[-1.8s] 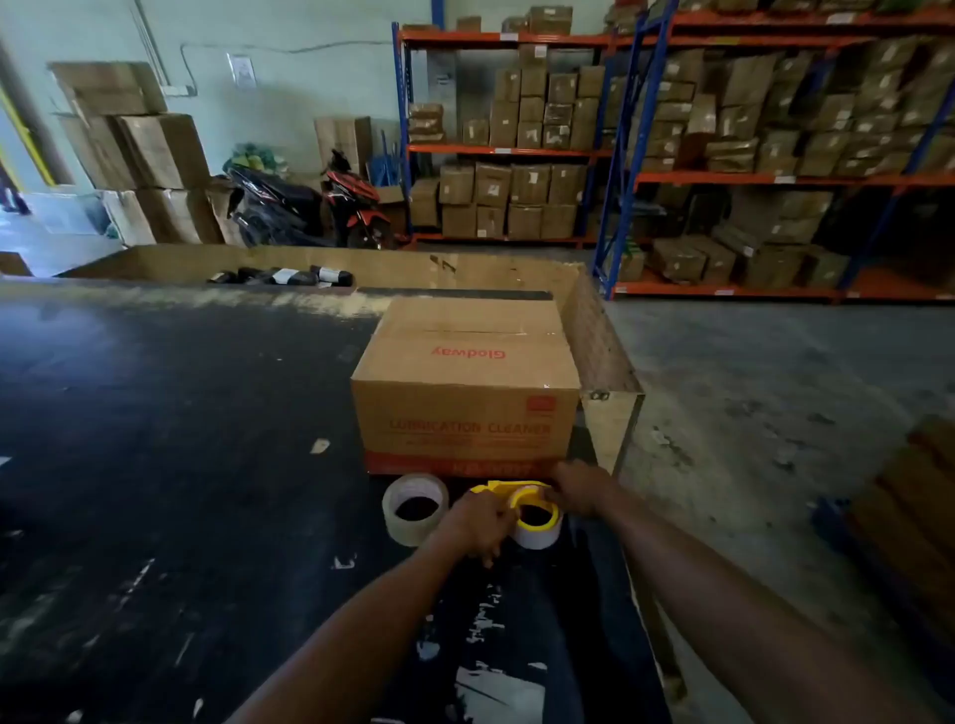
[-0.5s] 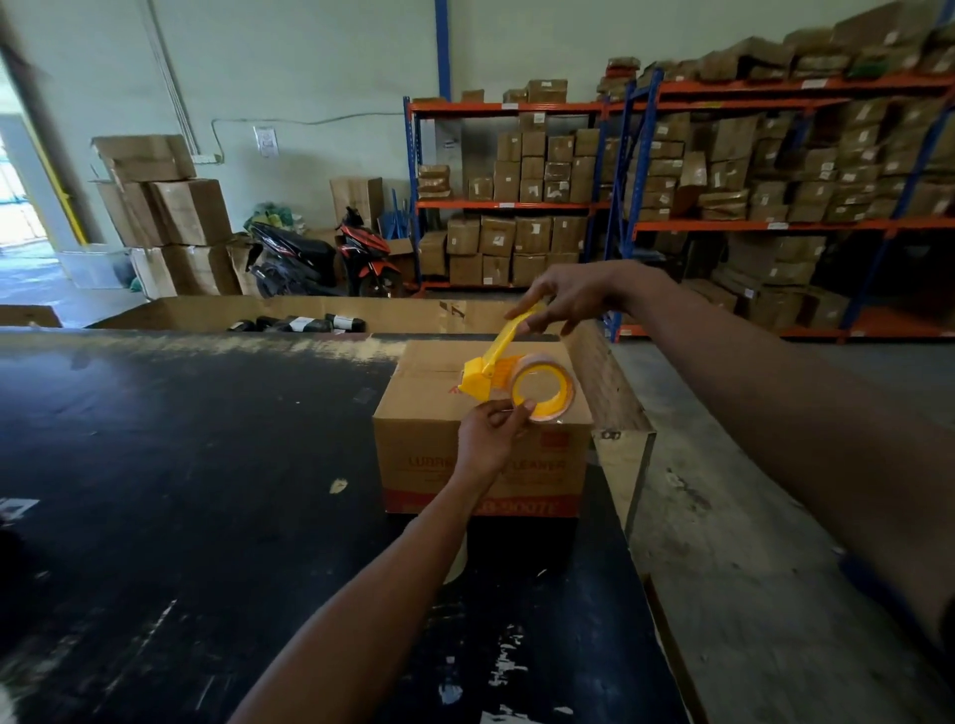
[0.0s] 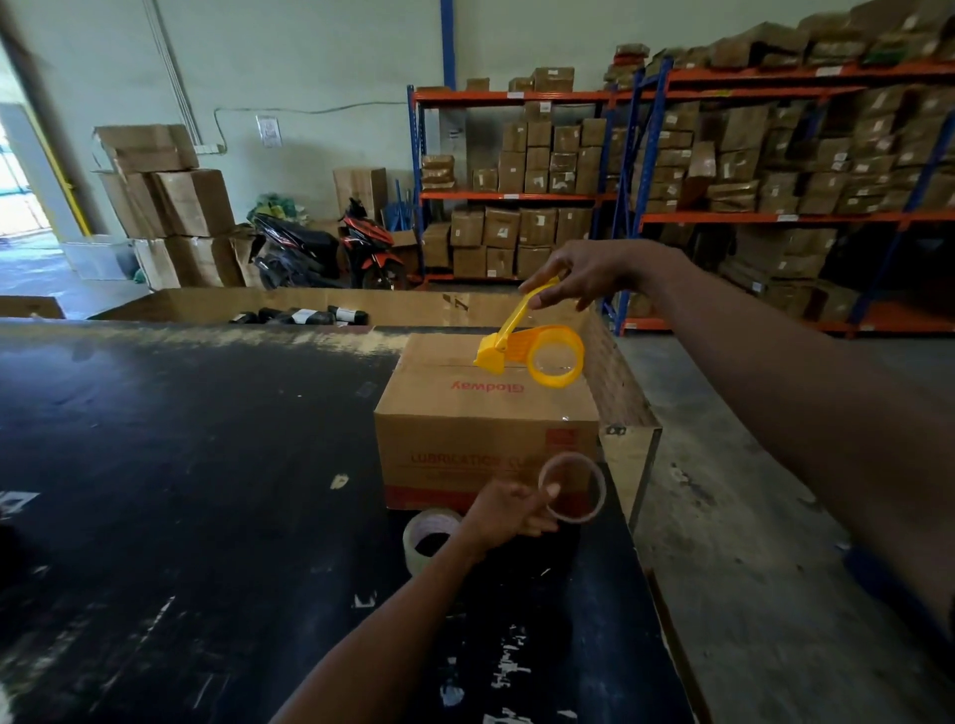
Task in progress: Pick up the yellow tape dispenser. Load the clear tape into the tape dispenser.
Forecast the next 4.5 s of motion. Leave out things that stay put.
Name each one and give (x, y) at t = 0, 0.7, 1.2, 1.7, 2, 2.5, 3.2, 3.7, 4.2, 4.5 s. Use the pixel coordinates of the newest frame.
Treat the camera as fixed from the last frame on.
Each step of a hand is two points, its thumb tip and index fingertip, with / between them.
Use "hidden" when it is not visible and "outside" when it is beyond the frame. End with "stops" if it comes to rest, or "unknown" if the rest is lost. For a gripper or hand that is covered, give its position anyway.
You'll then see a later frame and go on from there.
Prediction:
yellow tape dispenser: (528, 348) (529, 349) (516, 359) (501, 371) (494, 362) (496, 349) (478, 334) (490, 342) (511, 348) (513, 350)
empty white tape core: (571, 487) (552, 548) (544, 551) stops
clear tape roll: (433, 542) (433, 542) (433, 542) (432, 534) (434, 522) (502, 385) (486, 354) (500, 364) (526, 368) (527, 371)
left hand: (556, 492)/(552, 513) (535, 526)/(522, 556) (521, 505)/(508, 535) (463, 567)/(419, 492) (466, 559)/(437, 498) (556, 426)/(478, 357) (538, 383)/(449, 338) (562, 386)/(466, 335) (479, 366)/(497, 366) (487, 348)/(505, 370)
right hand: (531, 303)/(520, 290) (532, 306)/(519, 293) (517, 316)/(514, 293) (500, 328)/(503, 326) (495, 320)/(497, 301) (498, 307)/(497, 289) (512, 294)/(505, 295) (492, 357)/(498, 320) (515, 352)/(511, 302) (516, 354)/(511, 295)

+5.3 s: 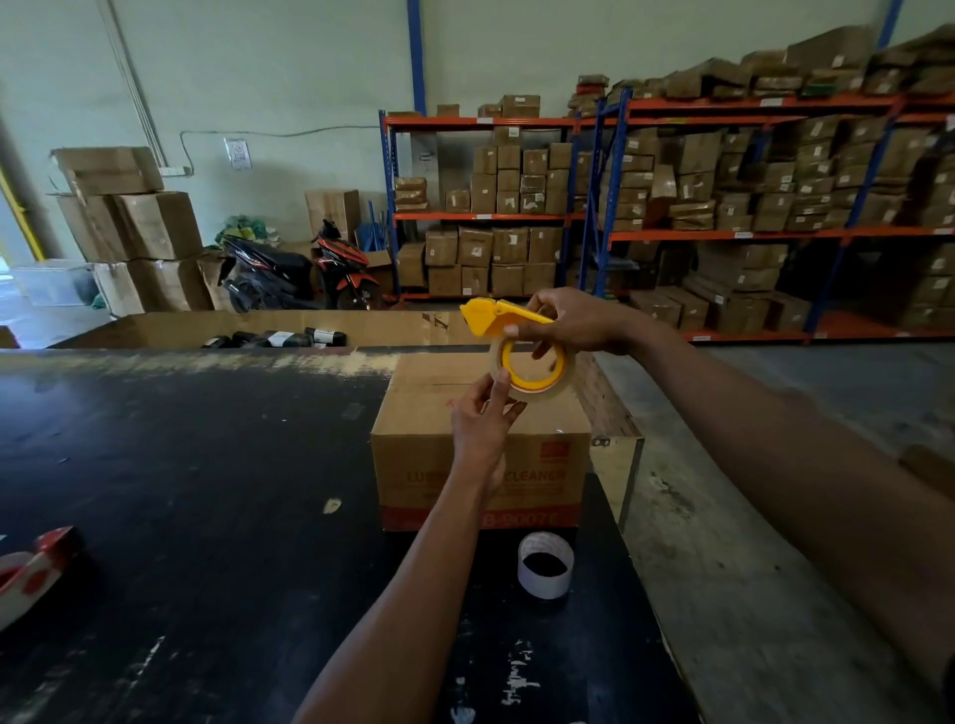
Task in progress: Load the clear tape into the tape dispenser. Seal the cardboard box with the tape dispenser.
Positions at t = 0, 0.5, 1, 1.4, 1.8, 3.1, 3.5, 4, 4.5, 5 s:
yellow tape dispenser: (515, 337) (518, 341) (512, 352) (525, 367) (543, 379) (540, 403) (539, 417) (544, 400) (546, 398) (551, 410)
clear tape roll: (533, 363) (537, 368) (531, 376) (546, 390) (566, 404) (561, 442) (559, 452) (556, 421) (559, 412) (564, 425)
left hand: (508, 377)/(507, 380) (490, 371)/(506, 378) (486, 369)/(493, 379) (485, 367)/(499, 372) (480, 377)/(492, 383) (527, 373)/(533, 382) (532, 371)/(530, 380) (539, 366)/(539, 372) (533, 380)/(541, 376) (536, 398)/(544, 379)
right hand: (504, 333)/(521, 324) (507, 347)/(517, 313) (502, 347)/(499, 313) (516, 345)/(518, 340) (532, 367)/(530, 341) (522, 409)/(546, 381) (522, 410)/(555, 413) (525, 383)/(553, 385) (527, 380)/(553, 374) (527, 397)/(559, 391)

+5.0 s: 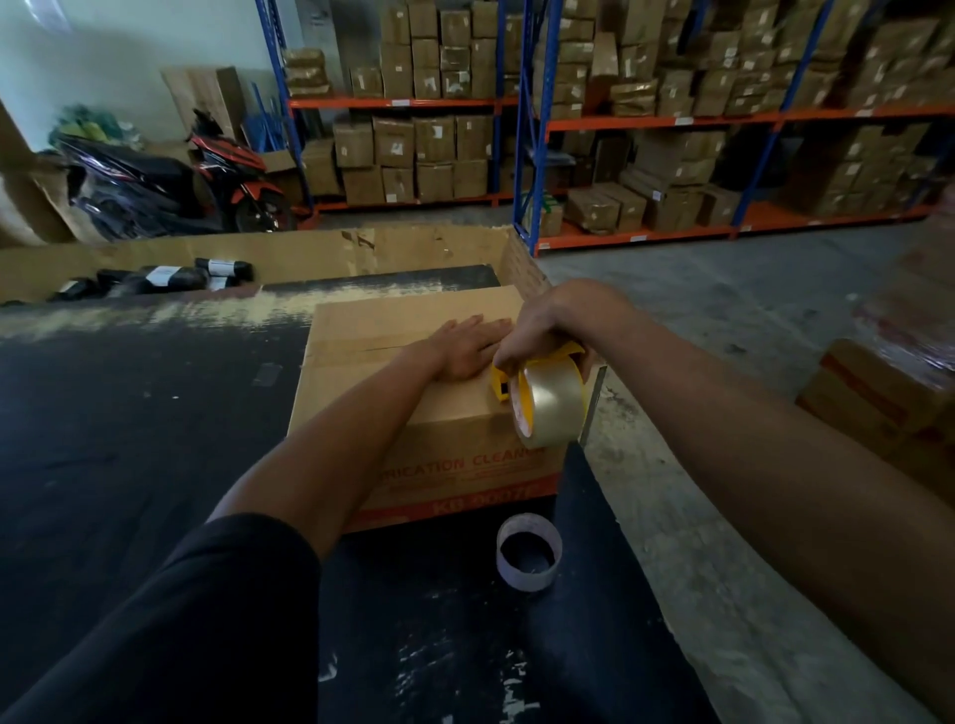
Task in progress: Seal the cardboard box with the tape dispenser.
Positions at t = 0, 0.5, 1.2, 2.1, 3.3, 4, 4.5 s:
yellow tape dispenser: (530, 385) (535, 395) (547, 430) (554, 451) (561, 479) (454, 538) (407, 554)
clear tape roll: (548, 405) (549, 414) (566, 457) (575, 476) (590, 490) (484, 554) (434, 566)
left hand: (500, 356)/(507, 328) (501, 366)/(504, 337) (508, 375)/(515, 345) (519, 375)/(516, 343) (523, 377)/(518, 344) (463, 359)/(464, 337) (371, 380)/(365, 353)
right hand: (498, 373)/(536, 355) (497, 379)/(536, 357) (505, 411)/(547, 392) (522, 424)/(564, 414) (549, 447)/(567, 446) (461, 529)/(457, 528) (414, 541)/(401, 536)

